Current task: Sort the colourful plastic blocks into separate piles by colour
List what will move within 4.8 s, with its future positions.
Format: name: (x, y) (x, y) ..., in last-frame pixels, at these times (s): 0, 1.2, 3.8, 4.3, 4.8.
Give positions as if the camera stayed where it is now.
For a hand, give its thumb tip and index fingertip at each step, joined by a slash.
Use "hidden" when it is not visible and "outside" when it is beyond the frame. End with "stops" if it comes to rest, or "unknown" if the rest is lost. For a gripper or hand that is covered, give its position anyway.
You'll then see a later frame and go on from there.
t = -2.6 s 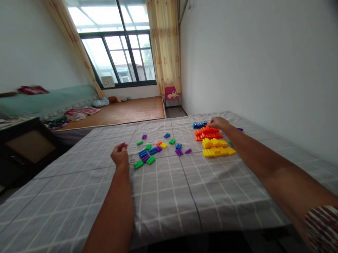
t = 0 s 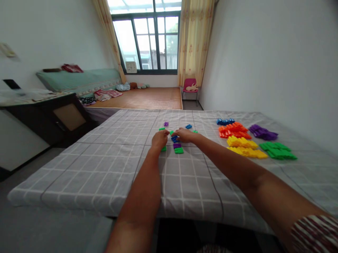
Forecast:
blue block: (175, 138) (227, 117) hidden hidden hidden
right hand: (177, 140)/(172, 138) (224, 115)/(227, 116) unknown

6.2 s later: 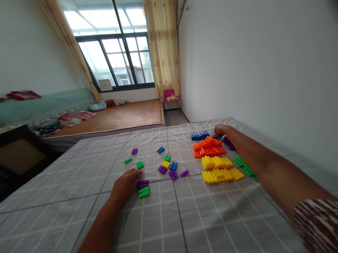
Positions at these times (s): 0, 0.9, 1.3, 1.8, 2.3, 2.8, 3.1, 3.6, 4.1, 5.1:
blue block: hidden (193, 135) (210, 127) (215, 136) hidden hidden hidden hidden hidden hidden
blue block: (174, 166) (174, 166) (174, 166) (174, 166) (174, 166) (174, 166) (174, 166) (174, 170) (197, 129) (197, 135)
left hand: (138, 176)/(143, 174) (137, 177)/(143, 174) (138, 176)/(144, 175) (136, 176)/(142, 174) (129, 174)/(136, 170) (125, 174)/(132, 170) (127, 174)/(134, 169) stops
right hand: (214, 138)/(216, 136) (193, 138)/(191, 133) (206, 126)/(208, 125) (212, 132)/(212, 133) unknown

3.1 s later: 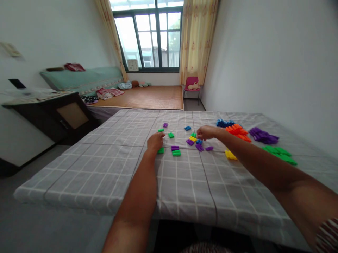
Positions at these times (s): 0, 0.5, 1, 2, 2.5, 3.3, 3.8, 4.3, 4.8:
blue block: (199, 141) (198, 143) (226, 113) (224, 119) hidden hidden hidden hidden hidden
blue block: (187, 128) (187, 128) (187, 128) (187, 128) (187, 128) (239, 118) (236, 124) hidden hidden
right hand: (194, 133)/(193, 131) (196, 144)/(198, 142) (226, 115)/(224, 112) (227, 113)/(224, 115) (192, 126)/(187, 125) (237, 115)/(237, 114) (238, 119)/(239, 122) (202, 132)/(199, 130) (193, 138)/(193, 134)

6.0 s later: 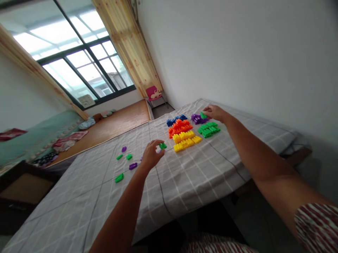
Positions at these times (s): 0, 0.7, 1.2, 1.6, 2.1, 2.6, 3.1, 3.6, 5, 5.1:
green block: (129, 157) (129, 157) (129, 157) (129, 157) (129, 157) (131, 157) (187, 120) (214, 123) hidden hidden
green block: (119, 178) (119, 178) (119, 178) (119, 178) (119, 178) (121, 178) (172, 137) (202, 122) hidden hidden
green block: (163, 146) (209, 127) (208, 128) hidden hidden hidden hidden hidden hidden hidden
green block: (203, 115) (220, 124) (217, 126) hidden hidden hidden hidden hidden hidden hidden
left hand: (163, 150)/(165, 144) (211, 131)/(211, 125) (208, 130)/(208, 125) (177, 149)/(180, 145) (122, 174)/(121, 172) (123, 181)/(124, 174) (173, 140)/(174, 134) (203, 125)/(203, 121) (119, 160)/(121, 155) (120, 156)/(122, 152)
right hand: (202, 115)/(201, 113) (219, 123)/(219, 122) (216, 122)/(218, 125) (223, 114)/(222, 120) (153, 144)/(153, 143) (131, 161)/(129, 157) (187, 124)/(186, 120) (216, 126)/(216, 124) (131, 171)/(131, 167) (131, 175)/(130, 173)

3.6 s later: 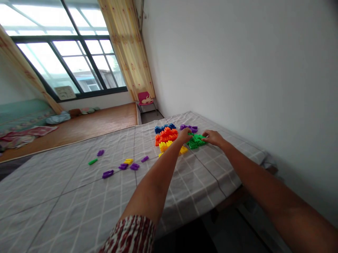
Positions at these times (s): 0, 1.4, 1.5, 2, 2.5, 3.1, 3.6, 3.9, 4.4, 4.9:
purple block: (100, 153) (100, 153) (100, 153) (104, 153) (114, 147) (157, 138) (165, 141) (180, 129) (194, 129) hidden
purple block: (108, 174) (107, 176) (105, 180) (106, 185) (114, 182) (189, 126) hidden hidden hidden hidden
left hand: (191, 137)/(191, 133) (92, 166)/(96, 161) (95, 162)/(98, 157) (104, 155)/(106, 153) (118, 147)/(120, 143) (161, 140)/(162, 137) (167, 144)/(170, 133) (164, 146)/(166, 137) (124, 164)/(128, 159) (108, 172)/(114, 167)
right hand: (203, 140)/(203, 137) (104, 182)/(106, 176) (104, 186)/(102, 183) (108, 187)/(105, 182) (117, 186)/(110, 182) (184, 126)/(185, 123) (169, 136)/(169, 137) (177, 131)/(178, 129) (194, 128)/(196, 128) (162, 136)/(163, 136)

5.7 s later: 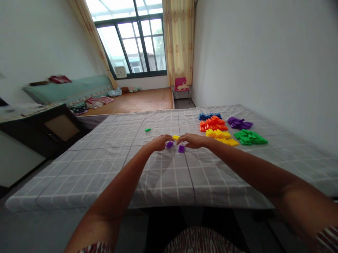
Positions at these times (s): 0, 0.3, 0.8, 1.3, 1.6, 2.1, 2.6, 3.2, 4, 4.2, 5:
thin green block: (148, 130) (148, 130) (148, 130) (148, 130) (148, 130) (148, 130) (148, 130) (148, 130) (161, 125) (178, 124) (246, 130)
purple block: (170, 144) (172, 144) (178, 145) (181, 142) (198, 136) (231, 115) (239, 118) hidden hidden hidden hidden
purple block: (181, 148) (182, 149) (206, 128) (246, 122) hidden hidden hidden hidden hidden hidden hidden
thin purple block: (191, 138) (191, 138) (191, 138) (191, 138) (191, 138) (191, 138) (191, 138) (189, 140) (252, 115) (252, 116) hidden
left hand: (168, 147)/(175, 143) (171, 147)/(177, 143) (175, 149)/(182, 145) (177, 145)/(184, 143) (196, 140)/(201, 137) (199, 137)/(204, 130) (175, 141)/(178, 138) (141, 136)/(144, 132) (160, 127)/(161, 125) (175, 126)/(177, 124) (247, 131)/(243, 134)
right hand: (186, 147)/(178, 146) (185, 152)/(180, 150) (209, 133)/(205, 129) (246, 122)/(249, 121) (232, 118)/(229, 120) (229, 116)/(230, 118) (240, 114)/(243, 115) (191, 142)/(188, 144) (244, 114)/(246, 112) (246, 113)/(248, 111) (261, 122)/(255, 120)

